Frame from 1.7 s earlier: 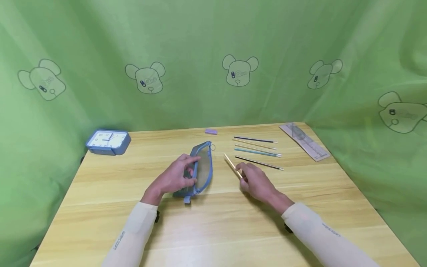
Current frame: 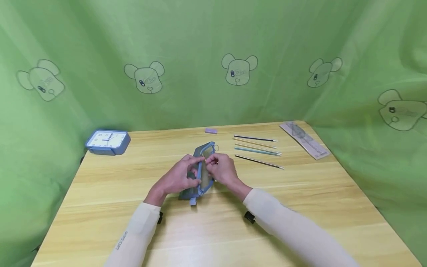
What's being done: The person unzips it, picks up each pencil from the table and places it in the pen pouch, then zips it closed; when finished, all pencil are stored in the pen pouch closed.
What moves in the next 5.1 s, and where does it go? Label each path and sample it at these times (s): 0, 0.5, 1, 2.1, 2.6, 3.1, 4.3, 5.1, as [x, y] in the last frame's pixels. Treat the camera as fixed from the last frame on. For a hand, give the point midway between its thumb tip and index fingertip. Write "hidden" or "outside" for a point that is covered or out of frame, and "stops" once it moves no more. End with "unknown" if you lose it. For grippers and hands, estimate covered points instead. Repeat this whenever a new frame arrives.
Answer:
black pencil: [259, 162] [259, 162] [259, 162] [257, 162] [249, 172] [243, 178] [209, 170] hidden
right hand: [217, 166] [216, 165] [244, 177] [269, 163] [260, 172] [254, 177] [219, 166] [219, 167]

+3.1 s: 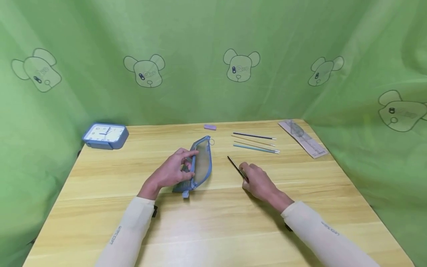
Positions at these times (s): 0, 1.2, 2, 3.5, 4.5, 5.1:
black pencil: [242, 175] [208, 166] hidden hidden hidden hidden
teal pencil: [256, 149] [256, 149] [256, 149] [254, 157] [238, 172] [224, 174]
right hand: [252, 174] [218, 162] [218, 163] [264, 157] [249, 172] [233, 170]

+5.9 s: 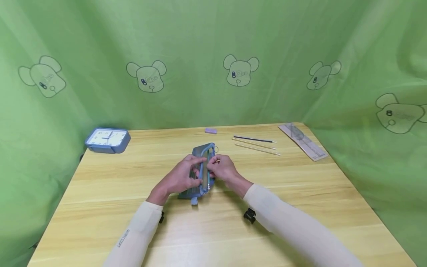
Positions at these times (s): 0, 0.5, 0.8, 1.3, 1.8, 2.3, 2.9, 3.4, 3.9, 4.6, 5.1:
yellow pencil: [257, 149] [257, 149] [257, 149] [256, 149] [253, 159] [244, 168] [243, 163] [217, 176] [215, 173] [208, 169] hidden
right hand: [218, 166] [228, 165] [252, 161] [264, 149] [261, 157] [252, 166] [251, 159] [227, 173] [224, 169] [218, 163] [216, 162]

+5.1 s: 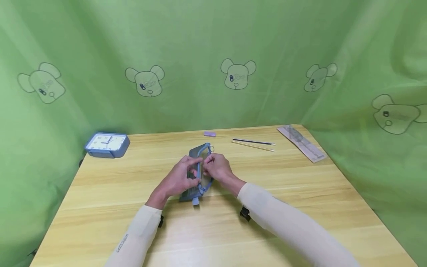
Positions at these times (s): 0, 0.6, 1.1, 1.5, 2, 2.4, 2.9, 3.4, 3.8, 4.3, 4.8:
yellow pencil: [254, 146] [254, 146] [253, 146] [249, 156] [241, 177] [239, 178] [221, 179] [211, 173] [207, 171] hidden hidden
right hand: [215, 165] [248, 159] [262, 147] [258, 155] [249, 174] [245, 174] [228, 170] [218, 165] [214, 163] stops

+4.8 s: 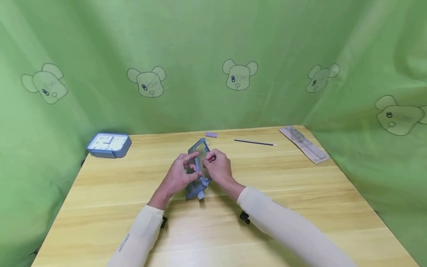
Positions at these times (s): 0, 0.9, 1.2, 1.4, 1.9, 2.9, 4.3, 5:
blue mesh pen pouch: [198, 168] [201, 171] [201, 171] [201, 171] [201, 171] [201, 172] [202, 176] [208, 178]
dark blue pencil: [256, 142] [255, 142] [255, 143] [255, 143] [247, 158] [226, 175] [208, 171] [205, 180]
left hand: [211, 163] [210, 167] [210, 167] [210, 167] [211, 168] [213, 169] [218, 170] [212, 174]
right hand: [216, 161] [267, 146] [264, 142] [262, 145] [255, 157] [234, 172] [216, 166] [243, 158]

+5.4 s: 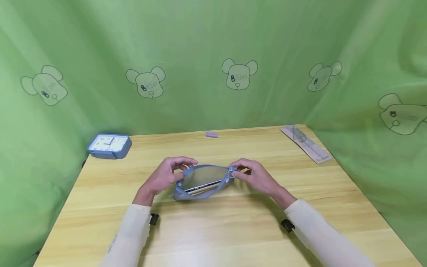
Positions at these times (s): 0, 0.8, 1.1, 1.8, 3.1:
blue mesh pen pouch: [204, 182] [200, 184] [199, 183] [196, 183] [212, 181]
left hand: [202, 169] [228, 175] [237, 176] [231, 171] [187, 173]
right hand: [240, 171] [238, 175] [236, 176] [233, 176] [255, 180]

